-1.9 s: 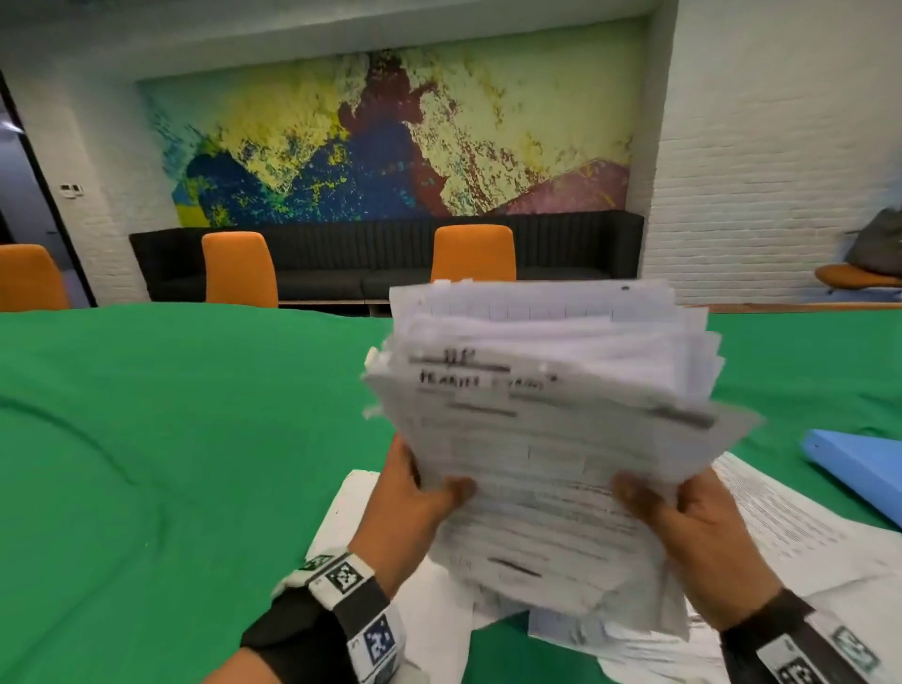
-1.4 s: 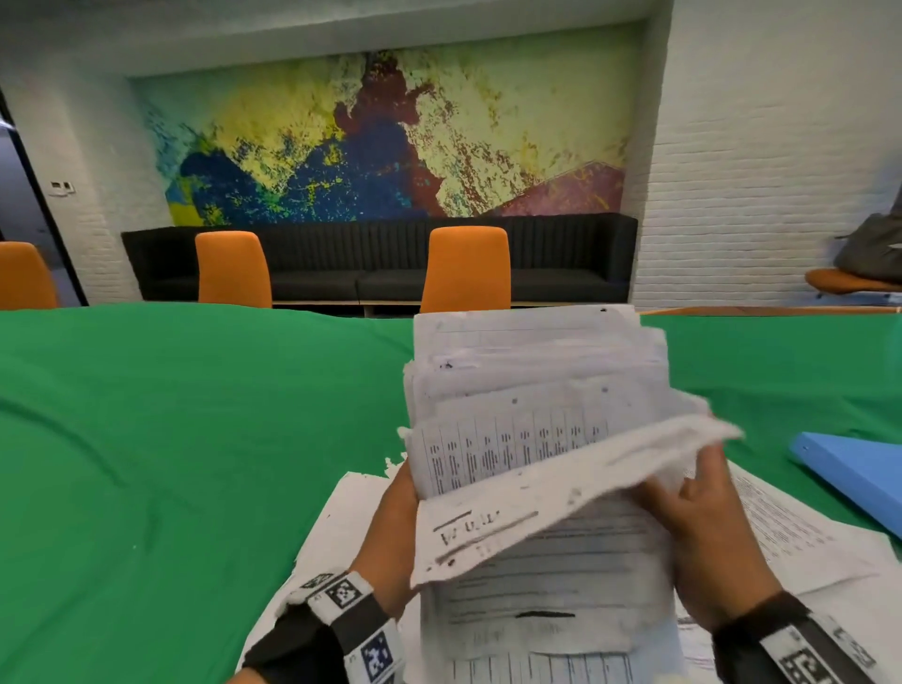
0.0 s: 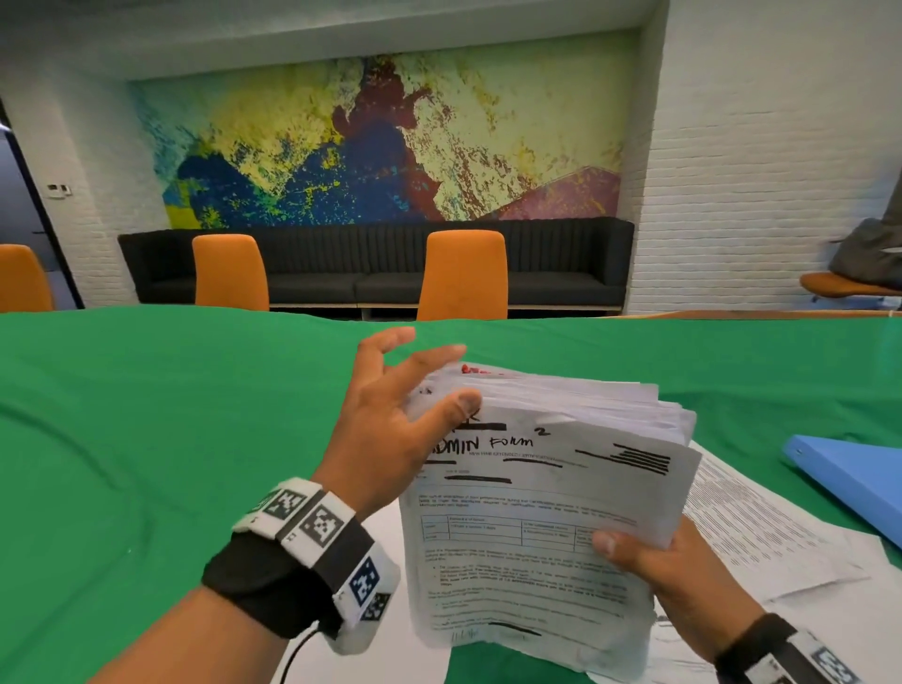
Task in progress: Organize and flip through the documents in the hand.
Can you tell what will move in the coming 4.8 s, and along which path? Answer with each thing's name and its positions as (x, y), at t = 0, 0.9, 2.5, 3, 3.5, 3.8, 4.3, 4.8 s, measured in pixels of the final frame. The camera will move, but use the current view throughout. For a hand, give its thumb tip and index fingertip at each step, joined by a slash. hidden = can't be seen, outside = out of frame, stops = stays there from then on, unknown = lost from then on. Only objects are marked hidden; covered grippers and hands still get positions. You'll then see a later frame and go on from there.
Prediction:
stack of papers with HR Admin Form on top: (543, 515) (588, 503) hidden (487, 552) (572, 518) (604, 486) (568, 527) (640, 560)
white sheet with blank back: (388, 606) (388, 606) hidden hidden (396, 487) (456, 408) hidden hidden
left hand: (470, 398)/(464, 352) (384, 430)/(368, 397) unknown
right hand: (596, 552)/(578, 506) (634, 498)/(628, 496) unknown

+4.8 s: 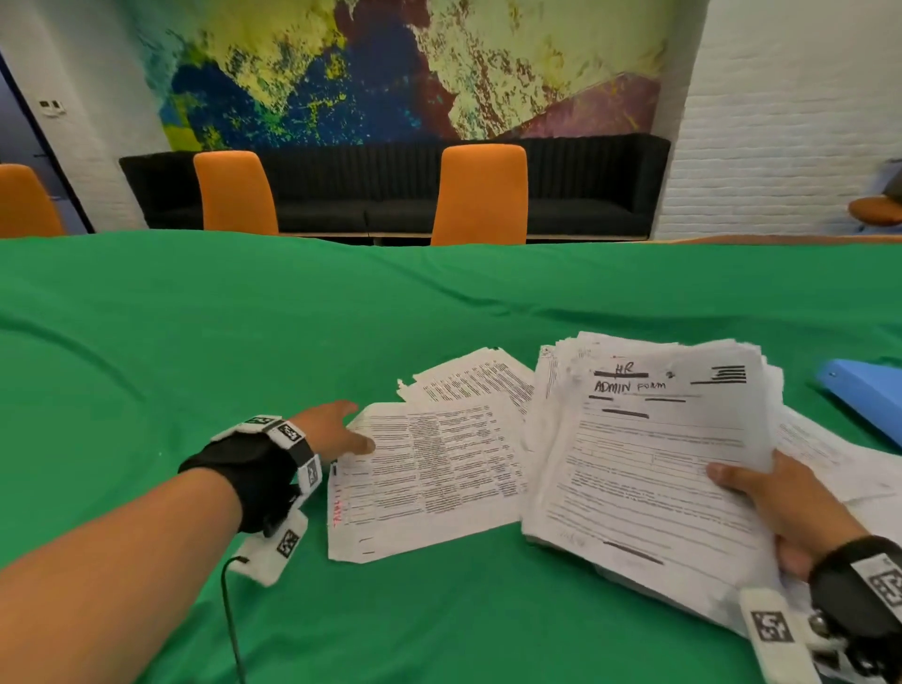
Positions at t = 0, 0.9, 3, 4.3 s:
stack of papers with HR Admin Form on top: (655, 472) (696, 472) (554, 387) (579, 426)
printed table sheet with red writing: (427, 475) (444, 421) hidden hidden
left hand: (375, 446)/(354, 406) (368, 354)/(383, 347) (457, 253)/(472, 275) (517, 404)/(480, 355)
right hand: (705, 468)/(707, 451) (751, 478)/(733, 451) (629, 376)/(610, 366) (623, 449)/(615, 439)

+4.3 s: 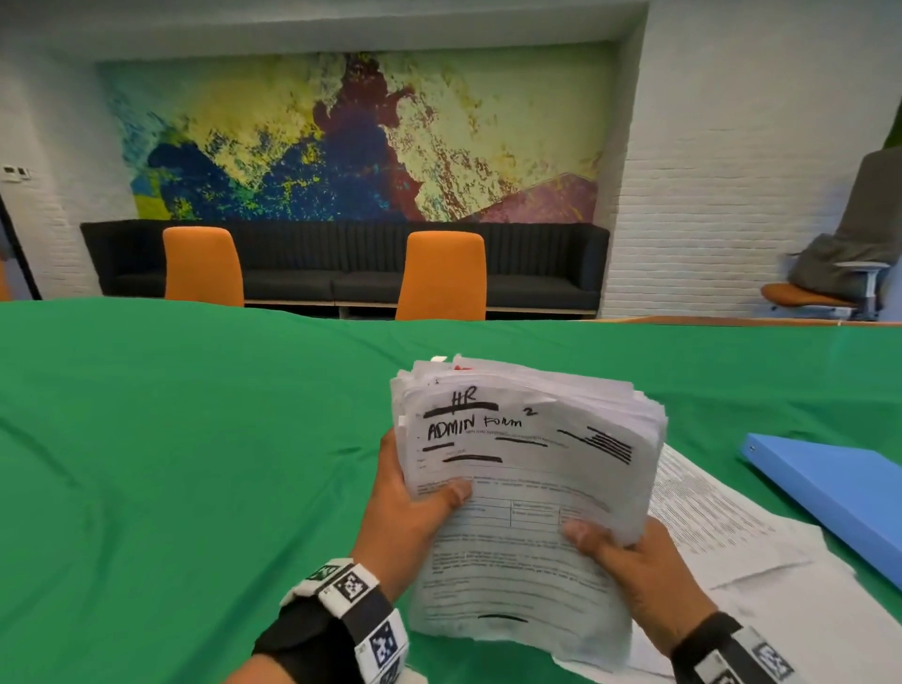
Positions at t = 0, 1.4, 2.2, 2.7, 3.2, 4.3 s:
stack of papers with HR Admin Form on top: (528, 508) (807, 573) outside (900, 574) outside outside
thin bunch of printed table sheets: hidden (587, 546) (549, 452) (643, 492) (663, 613) (562, 453)
left hand: (472, 488)/(437, 440) (613, 483)/(583, 457) (511, 419)/(510, 356) (603, 426)/(616, 385) (652, 518)/(656, 521) (539, 395)/(538, 393)
right hand: (568, 530)/(562, 519) (857, 593)/(845, 573) outside outside outside outside

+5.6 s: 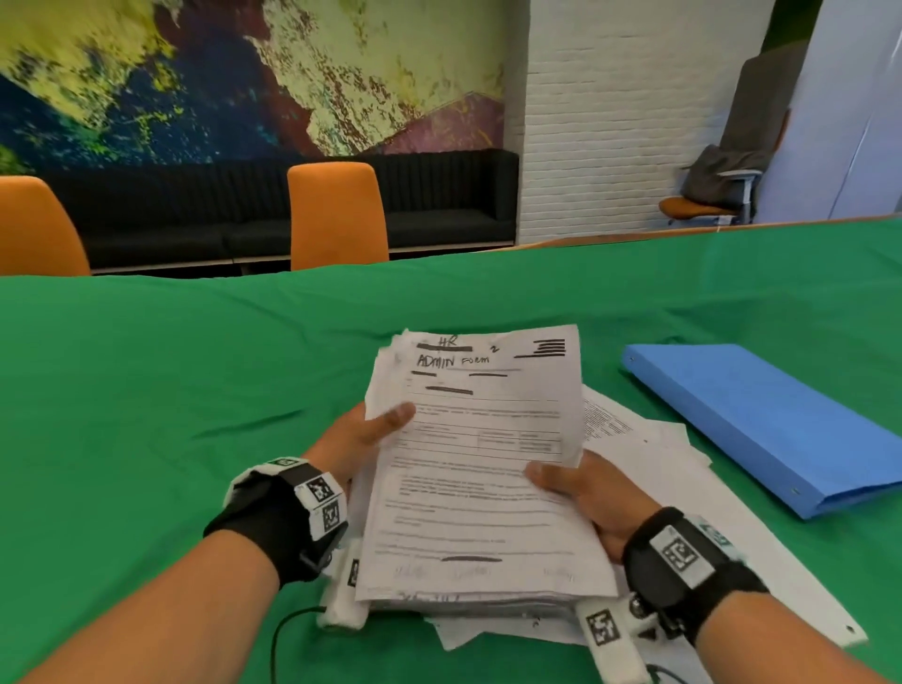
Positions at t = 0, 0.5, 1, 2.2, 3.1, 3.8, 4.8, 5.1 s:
stack of papers with HR Admin Form on top: (482, 465) (466, 407) (455, 460) (452, 450) (445, 461) (438, 453) (439, 434) (429, 438)
left hand: (424, 404)/(419, 404) (400, 384)/(377, 339) (388, 450)/(380, 397) (367, 431)/(347, 394) (372, 439)/(340, 381) (367, 446)/(315, 364) (374, 487)/(371, 440) (368, 463)/(363, 408)
right hand: (527, 478)/(514, 456) (515, 425)/(521, 390) (516, 422)/(513, 402) (542, 408)/(531, 435) (537, 414)/(542, 378) (540, 388)/(540, 373) (496, 451)/(497, 412) (512, 455)/(504, 407)

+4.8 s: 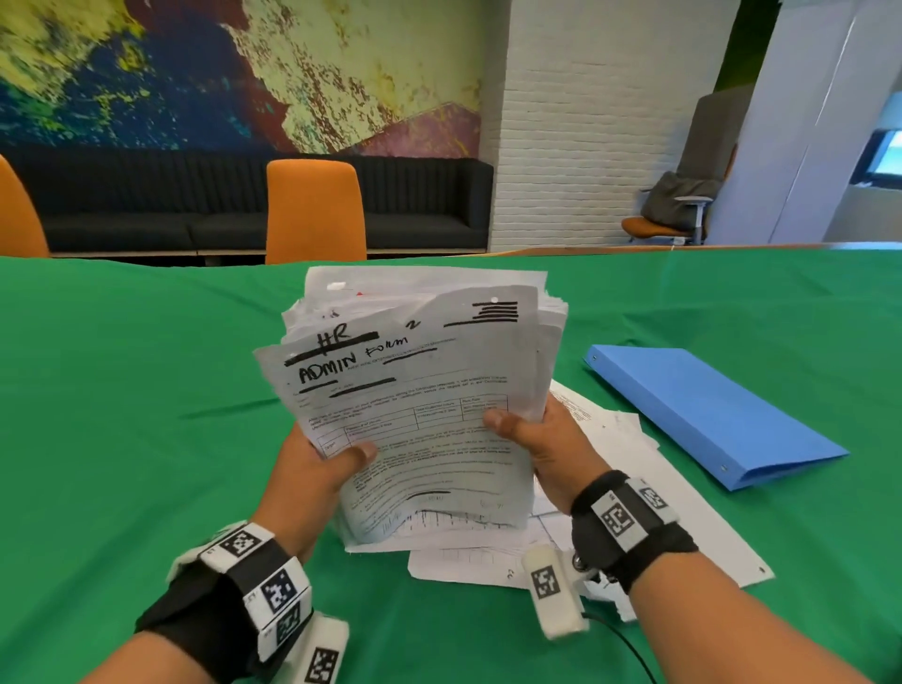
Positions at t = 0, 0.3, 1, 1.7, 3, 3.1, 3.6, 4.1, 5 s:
stack of papers with HR Admin Form on top: (430, 409) (422, 411) (634, 462) (633, 457) (320, 399) (319, 402) (341, 412) (439, 369) (644, 453)
left hand: (370, 454)/(369, 413) (368, 430)/(363, 384) (422, 426)/(403, 420) (427, 419)/(417, 405) (270, 399)/(248, 369) (266, 396)/(231, 369) (278, 437)/(270, 404) (352, 388)/(334, 368) (327, 314)/(315, 311)
right hand: (481, 422)/(480, 391) (494, 426)/(486, 388) (688, 479)/(677, 452) (689, 474)/(677, 448) (390, 394)/(378, 366) (385, 395)/(375, 355) (399, 414)/(407, 382) (502, 364)/(498, 355) (690, 455)/(681, 438)

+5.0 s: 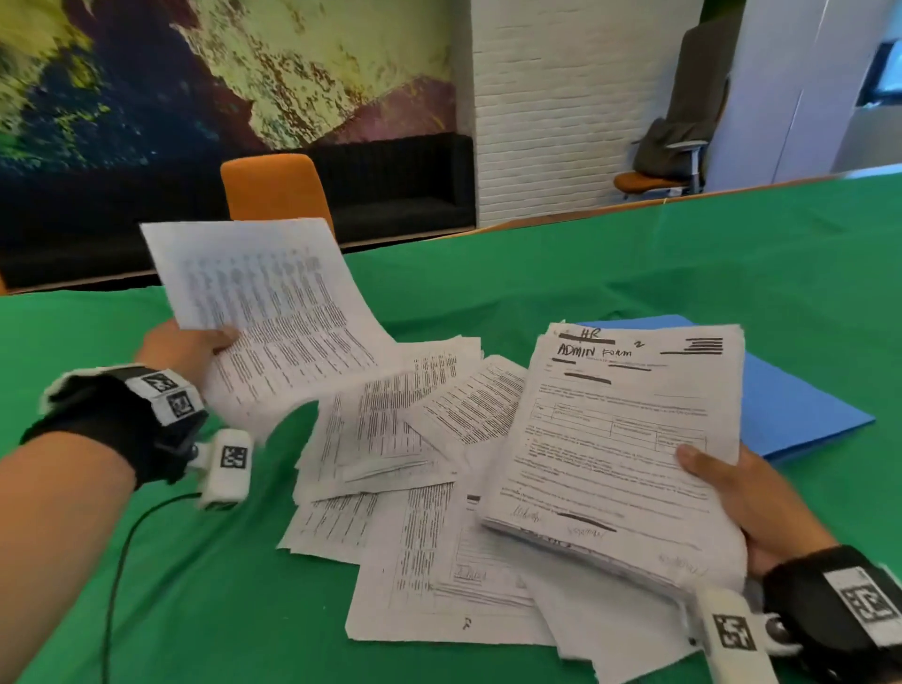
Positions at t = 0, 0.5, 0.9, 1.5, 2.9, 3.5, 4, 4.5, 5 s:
stack of papers with HR Admin Form on top: (627, 451) (748, 344) (683, 419) (665, 410) (226, 459) (206, 499) (208, 508) (215, 506) (198, 461)
thin bunch of printed table sheets: (268, 322) (467, 455) (420, 425) (396, 404) hidden hidden hidden hidden hidden
left hand: (239, 334)/(229, 331) (431, 422)/(414, 424) (386, 405)/(354, 397) (351, 376)/(352, 356) (84, 502)/(90, 427) outside/(66, 429) outside/(76, 436) outside/(71, 442) (111, 476)/(78, 429)
right hand: (680, 451)/(669, 431) (813, 366)/(806, 339) (732, 424)/(722, 399) (717, 418)/(707, 389) (309, 458)/(338, 394) (307, 451)/(319, 426) (315, 467)/(335, 398) (296, 478)/(323, 432) (257, 464)/(292, 424)

